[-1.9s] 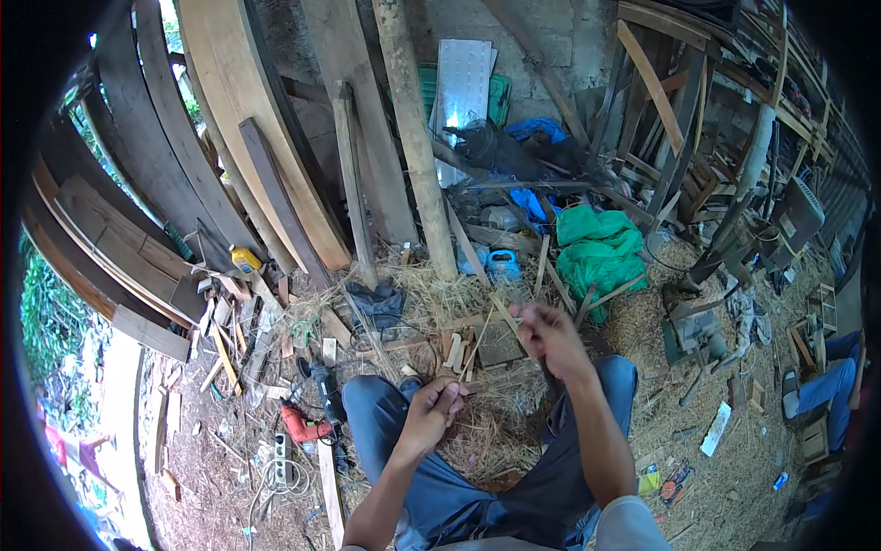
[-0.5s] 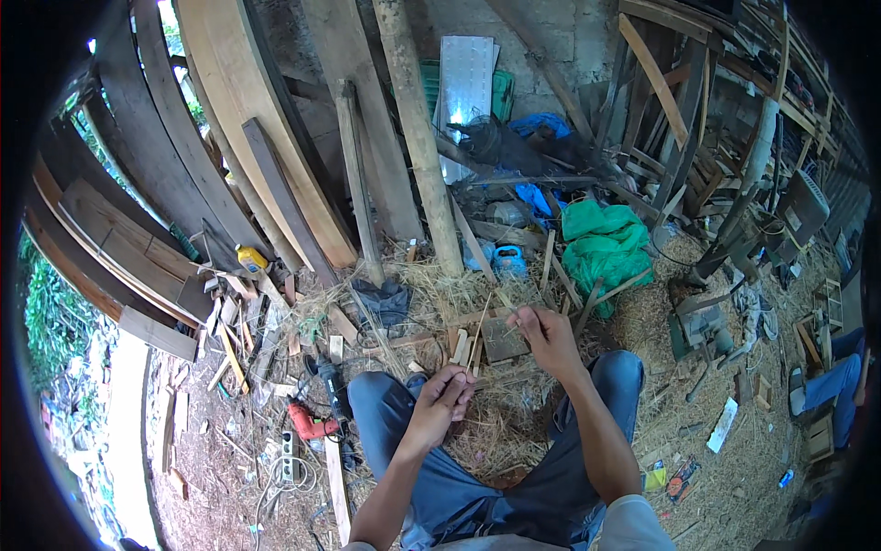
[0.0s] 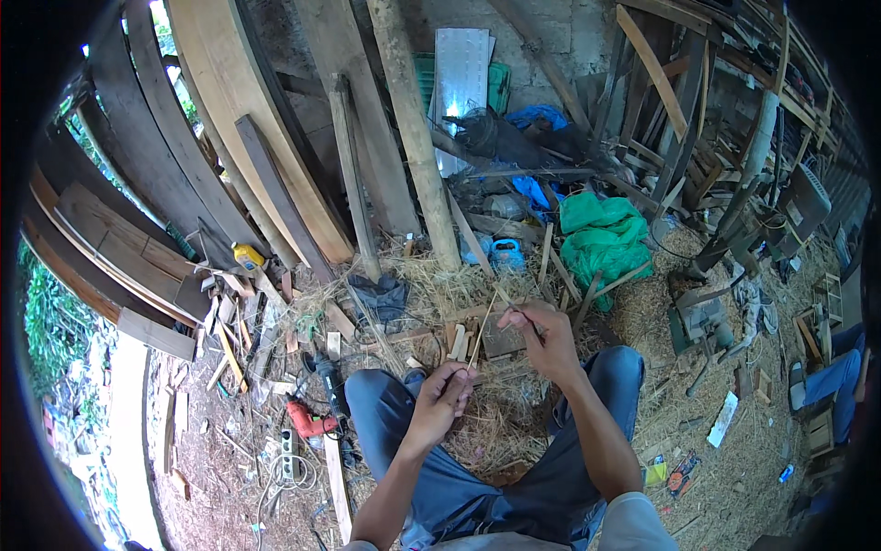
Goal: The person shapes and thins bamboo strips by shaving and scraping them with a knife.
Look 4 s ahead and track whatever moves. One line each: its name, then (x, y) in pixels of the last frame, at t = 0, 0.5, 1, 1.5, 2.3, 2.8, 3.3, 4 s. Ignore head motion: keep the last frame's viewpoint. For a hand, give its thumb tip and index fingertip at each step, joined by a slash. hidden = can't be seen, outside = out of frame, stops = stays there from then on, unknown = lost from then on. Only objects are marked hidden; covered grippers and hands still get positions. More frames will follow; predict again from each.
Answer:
knife with dark handle: (527, 320) (481, 336) (491, 333) (569, 274) (540, 284) (477, 341) (535, 285) (485, 340)
thin bamboo strip: (482, 329) (483, 330) (493, 338) (479, 344) (489, 351) (485, 336) (484, 346) (493, 347)
left hand: (464, 372)/(476, 376) (465, 372)/(476, 377) (473, 375)/(481, 380) (459, 379)/(466, 391) (468, 384)/(475, 391) (463, 378)/(472, 385) (465, 385)/(473, 394) (473, 385)/(476, 384)
right hand: (516, 315)/(508, 313) (487, 341)/(480, 335) (503, 334)/(498, 342) (564, 288)/(556, 295) (542, 296)/(534, 303) (485, 345)/(470, 338) (535, 298)/(524, 299) (495, 340)/(490, 350)

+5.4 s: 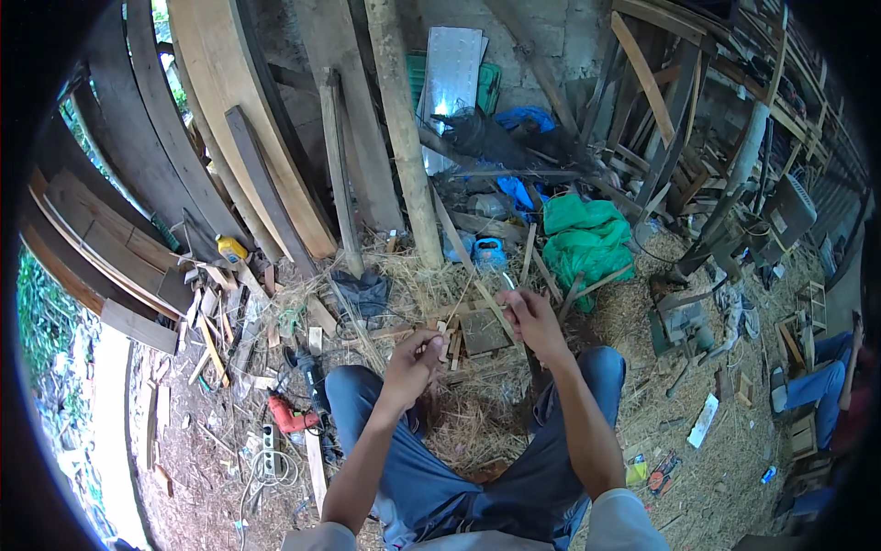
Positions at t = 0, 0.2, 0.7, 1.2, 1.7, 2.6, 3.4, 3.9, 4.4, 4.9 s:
knife with dark handle: (511, 287) (492, 309) (482, 317) (478, 340) (476, 329) (542, 288) (462, 330) (480, 318) (471, 317) (494, 299)
thin bamboo strip: (457, 304) (466, 318) (483, 320) (423, 355) (440, 319) (484, 332) (485, 308) (486, 327) (479, 322) (466, 308)
left hand: (440, 341)/(447, 344) (451, 342)/(459, 344) (465, 354)/(472, 360) (425, 343)/(433, 345) (437, 319)/(438, 317) (450, 376)/(454, 373) (458, 359)/(459, 361) (450, 379)/(452, 378) (445, 372)/(445, 372) (445, 368)/(448, 371)
right hand: (505, 300)/(500, 305) (494, 307)/(483, 297) (488, 318)/(480, 322) (487, 332)/(483, 327) (463, 339)/(462, 336) (519, 284)/(516, 288) (474, 333)/(468, 341) (491, 322)/(489, 331) (489, 319)/(484, 324) (500, 304)/(492, 313)

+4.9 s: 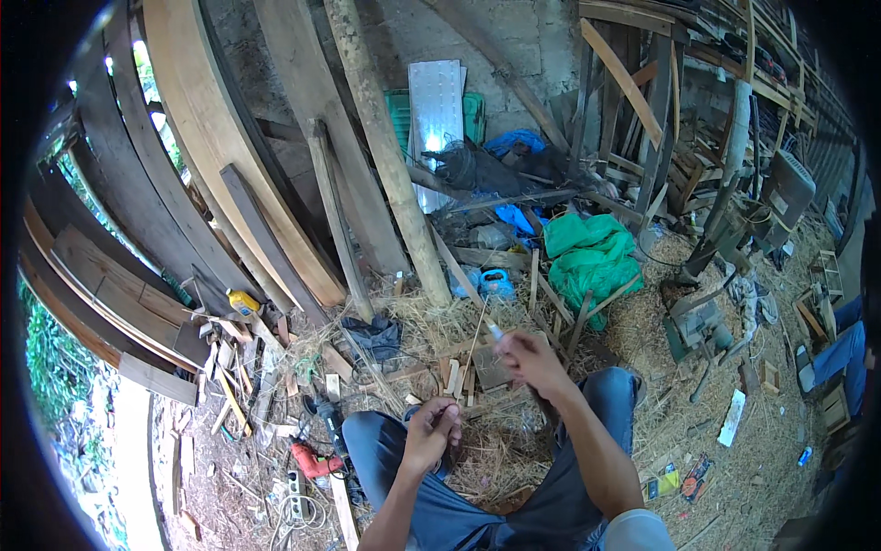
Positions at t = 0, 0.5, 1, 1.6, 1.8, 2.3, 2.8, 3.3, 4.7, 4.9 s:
knife with dark handle: (498, 336) (489, 348) (516, 334) (547, 296) (473, 361) (515, 332) (476, 356) (460, 371) (544, 299) (486, 351)
thin bamboo strip: (472, 347) (487, 367) (466, 363) (465, 369) (476, 362) (482, 381) (479, 375) (473, 375) (462, 378) (464, 373)
left hand: (457, 408)/(460, 410) (467, 410)/(472, 410) (446, 417)/(456, 421) (445, 422)/(456, 429) (453, 412)/(462, 418) (454, 422)/(460, 428) (455, 413)/(463, 421) (459, 409)/(466, 422) (442, 421)/(443, 418) (440, 417)/(442, 412)
right hand: (505, 340)/(498, 349) (495, 350)/(487, 356) (517, 332)/(507, 333) (536, 314)/(528, 316) (484, 357)/(481, 362) (521, 322)/(523, 332) (483, 359)/(485, 369) (471, 365)/(483, 381) (537, 309)/(528, 320) (500, 343)/(492, 346)

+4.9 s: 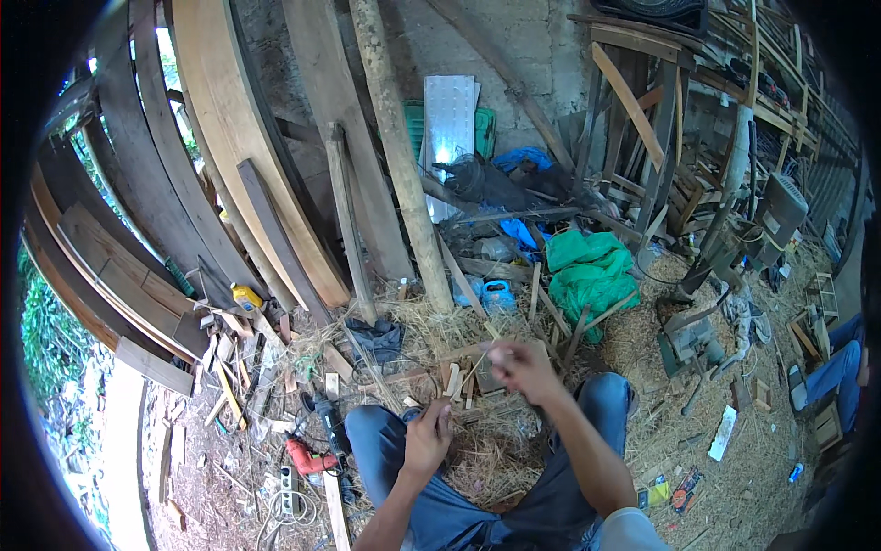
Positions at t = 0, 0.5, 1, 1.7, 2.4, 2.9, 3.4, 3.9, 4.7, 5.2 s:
knife with dark handle: (491, 350) (513, 343) (487, 346) (493, 346) (555, 314) (491, 342) (431, 350) (403, 367) (404, 383) (481, 310)
thin bamboo strip: (469, 371) (467, 368) (472, 365) (485, 365) (465, 370) (434, 380) (392, 330) (371, 351) (382, 368) hidden
left hand: (444, 411)/(446, 406) (439, 411)/(442, 401) (446, 408)/(449, 398) (458, 408)/(459, 405) (439, 409)/(441, 410) (437, 376)/(441, 373) (405, 353)/(406, 351) (386, 369)/(387, 368) (392, 390)/(389, 391) (424, 327)/(425, 328)
right hand: (505, 343)/(497, 346) (512, 338)/(502, 339) (495, 348)/(488, 354) (491, 350)/(492, 363) (550, 309)/(545, 319) (495, 350)/(493, 347) (418, 365)/(422, 362) (393, 378)/(398, 377) (400, 392)/(403, 394) (477, 316)/(475, 311)

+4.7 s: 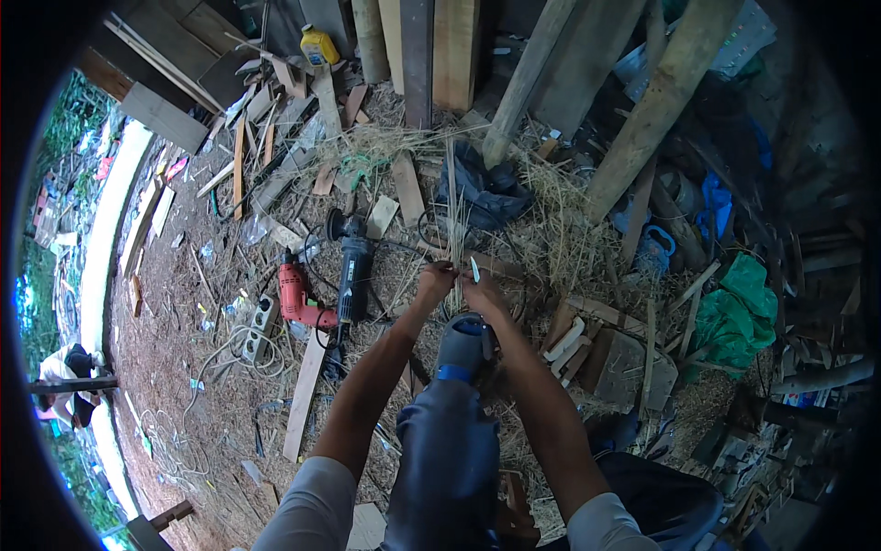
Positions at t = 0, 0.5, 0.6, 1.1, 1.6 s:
knife with dark handle: (476, 273) (664, 294) (689, 315) (638, 348) (688, 355)
wide flat bamboo slat: (650, 347) (650, 347) (650, 347) (625, 328) (680, 337)
left hand: (455, 271)/(449, 265) (590, 263)/(582, 255) (634, 282)/(625, 271) (623, 320)/(610, 306) (683, 316)/(675, 307)
right hand: (465, 282)/(466, 284) (657, 301)/(654, 286) (686, 323)/(684, 309) (627, 362)/(643, 347) (689, 353)/(683, 347)

